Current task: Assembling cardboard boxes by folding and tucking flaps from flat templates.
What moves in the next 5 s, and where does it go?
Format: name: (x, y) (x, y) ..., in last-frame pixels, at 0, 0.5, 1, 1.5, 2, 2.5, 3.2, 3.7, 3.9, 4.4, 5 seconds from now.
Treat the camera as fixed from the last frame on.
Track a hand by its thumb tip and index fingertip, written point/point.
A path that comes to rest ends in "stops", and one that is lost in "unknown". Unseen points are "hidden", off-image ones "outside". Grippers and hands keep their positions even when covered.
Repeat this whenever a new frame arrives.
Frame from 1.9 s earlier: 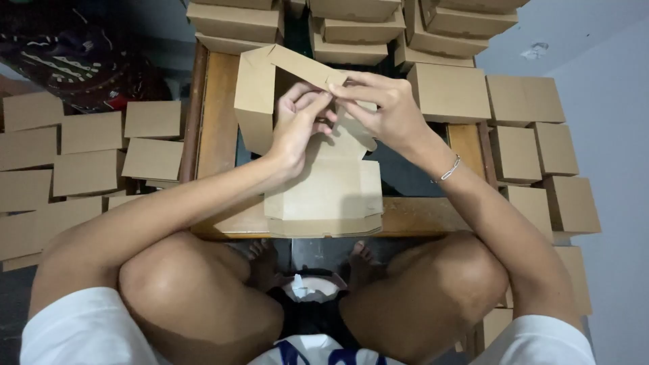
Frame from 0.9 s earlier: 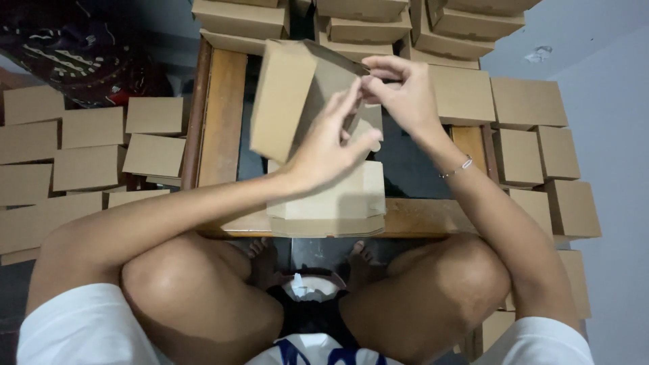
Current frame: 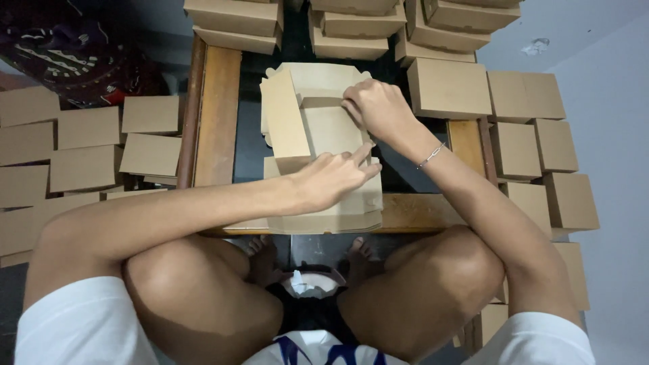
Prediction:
brown cardboard box: (316, 124) (318, 122) (324, 120) (323, 122) (324, 120) (322, 112) (330, 109) (348, 80) (357, 80) (368, 83) (367, 83)
left hand: (343, 168)/(372, 165) (348, 169)/(371, 168) (353, 171)/(369, 168) (353, 172)/(369, 167) (352, 172)/(368, 168) (372, 202)/(396, 174) (307, 143)/(319, 59) (352, 111)/(339, 17) (364, 114)/(352, 15) (363, 128)/(370, 27) (371, 141)/(372, 100)
right hand: (350, 101)/(350, 103) (354, 105)/(362, 115) (357, 95)/(357, 105) (363, 106)/(371, 118) (360, 105)/(363, 115) (355, 106)/(356, 89) (358, 164)/(358, 75) (382, 147)/(363, 37) (379, 147)/(390, 18) (393, 147)/(387, 17) (384, 156)/(385, 27)

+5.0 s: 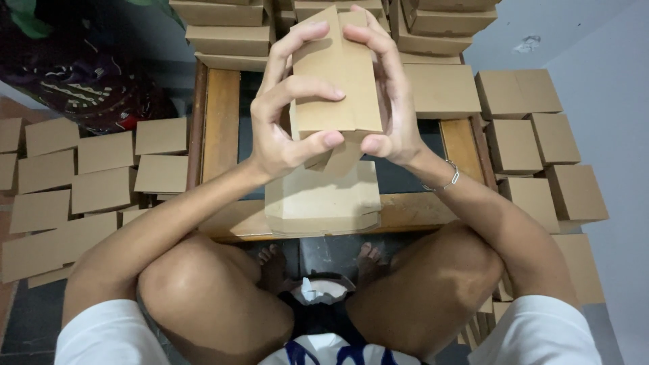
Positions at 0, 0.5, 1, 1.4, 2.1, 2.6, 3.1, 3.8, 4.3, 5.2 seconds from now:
brown cardboard box: (337, 86) (342, 88) (340, 86) (340, 88) (321, 112) (324, 112) (354, 96) (337, 63) (337, 65) (339, 69)
left hand: (346, 139)/(343, 101) (347, 144)/(347, 112) (348, 143)/(342, 114) (320, 137)/(348, 117) (297, 68)/(304, 50) (302, 71)/(308, 58) (292, 62)/(316, 32) (317, 77)/(272, 11) (323, 82)/(275, 17) (324, 99)/(300, 33)
right hand: (359, 153)/(349, 34) (371, 157)/(356, 39) (371, 165)/(358, 39) (371, 164)/(362, 34) (341, 188)/(339, 52) (347, 190)/(346, 50) (416, 120)/(359, 23) (363, 81)/(382, 25) (365, 73)/(382, 26) (338, 87)/(340, 45)

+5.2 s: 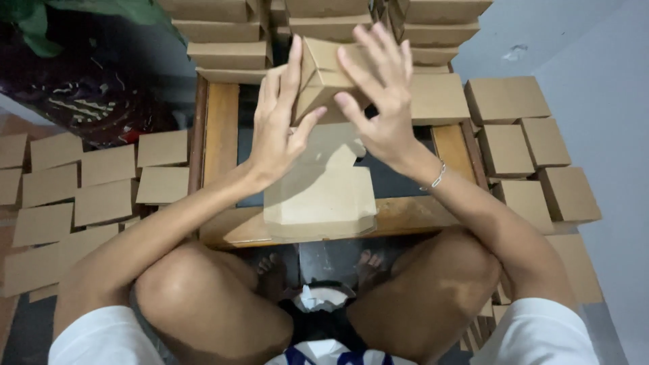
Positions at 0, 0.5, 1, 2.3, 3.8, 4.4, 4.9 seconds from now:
brown cardboard box: (335, 79) (321, 83) (315, 88) (412, 94) stops
left hand: (322, 107)/(297, 47) (331, 114)/(310, 56) (285, 95)/(291, 60) (286, 104)/(282, 93) (290, 108)/(295, 86) (291, 108)/(295, 88) (289, 111)/(293, 91)
right hand: (334, 95)/(335, 57) (334, 110)/(353, 54) (335, 133)/(349, 91) (321, 116)/(318, 105) (324, 108)/(323, 85) (327, 107)/(322, 84) (329, 109)/(322, 91)

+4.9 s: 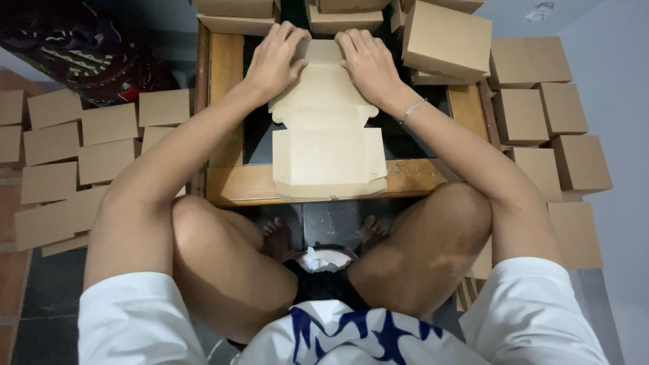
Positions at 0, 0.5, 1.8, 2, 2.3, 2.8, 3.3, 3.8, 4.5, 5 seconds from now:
left hand: (299, 61)/(305, 37) (293, 64)/(298, 49) (333, 123)/(322, 74) (337, 139)/(329, 87) (337, 138)/(331, 86) (339, 145)/(341, 97) (339, 147)/(339, 102) (340, 145)/(339, 100) (343, 148)/(341, 100) (347, 148)/(355, 116)
right hand: (345, 59)/(339, 37) (350, 57)/(343, 39) (343, 82)/(347, 73) (349, 80)/(352, 75) (347, 77)/(342, 61) (340, 78)/(332, 64) (310, 83)/(301, 68) (308, 83)/(300, 65) (342, 86)/(362, 75) (332, 90)/(341, 63)

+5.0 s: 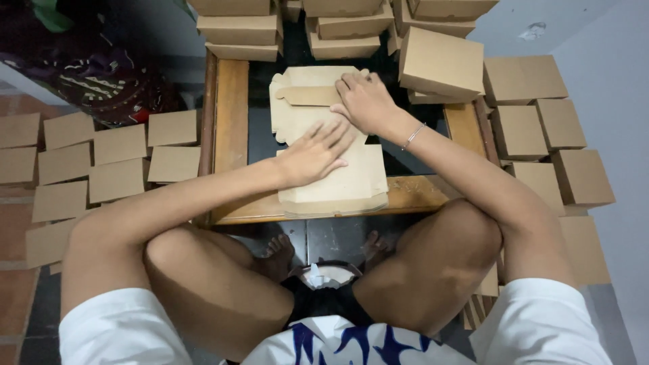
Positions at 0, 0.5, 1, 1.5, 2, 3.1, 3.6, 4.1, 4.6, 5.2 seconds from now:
flat cardboard box template: (330, 145) (327, 144) (328, 144) (328, 143) (327, 131) (324, 132) (324, 132) (325, 131) stops
left hand: (346, 163)/(353, 132) (352, 191)/(371, 161) (353, 191)/(371, 156) (354, 190)/(372, 156) (357, 188)/(371, 168) (348, 151)/(335, 124) (344, 176)/(348, 153) (332, 147)/(345, 120) (326, 145)/(320, 103) (322, 141)/(332, 118)
right hand: (332, 108)/(340, 84) (348, 92)/(345, 88) (348, 89)/(347, 83) (356, 88)/(342, 81) (374, 66)/(349, 53) (350, 129)/(342, 124) (336, 136)/(341, 123) (347, 132)/(343, 122) (355, 124)/(358, 108) (347, 110)/(349, 96)

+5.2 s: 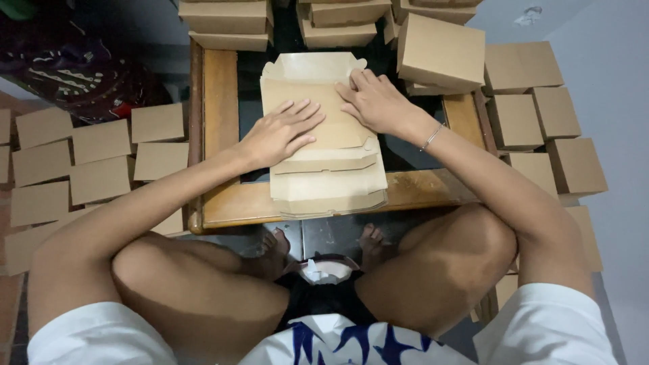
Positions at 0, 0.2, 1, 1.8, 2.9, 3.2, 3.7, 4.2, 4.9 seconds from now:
flat cardboard box template: (320, 125) (320, 123) (328, 115) (323, 117) (322, 105) (323, 105) (325, 104) (325, 101) (323, 99)
left hand: (314, 139)/(324, 114) (314, 139)/(325, 116) (319, 144)/(326, 120) (305, 130)/(307, 110) (301, 106)/(301, 97) (311, 138)/(308, 100) (345, 152)/(326, 113) (335, 149)/(329, 113) (335, 146)/(328, 117)
right hand: (340, 105)/(342, 91) (329, 106)/(328, 89) (380, 160)/(372, 129) (369, 158)/(366, 131) (351, 119)/(347, 96) (336, 102)/(337, 72) (334, 98)/(332, 70) (332, 96)/(343, 64) (297, 90)/(299, 64)

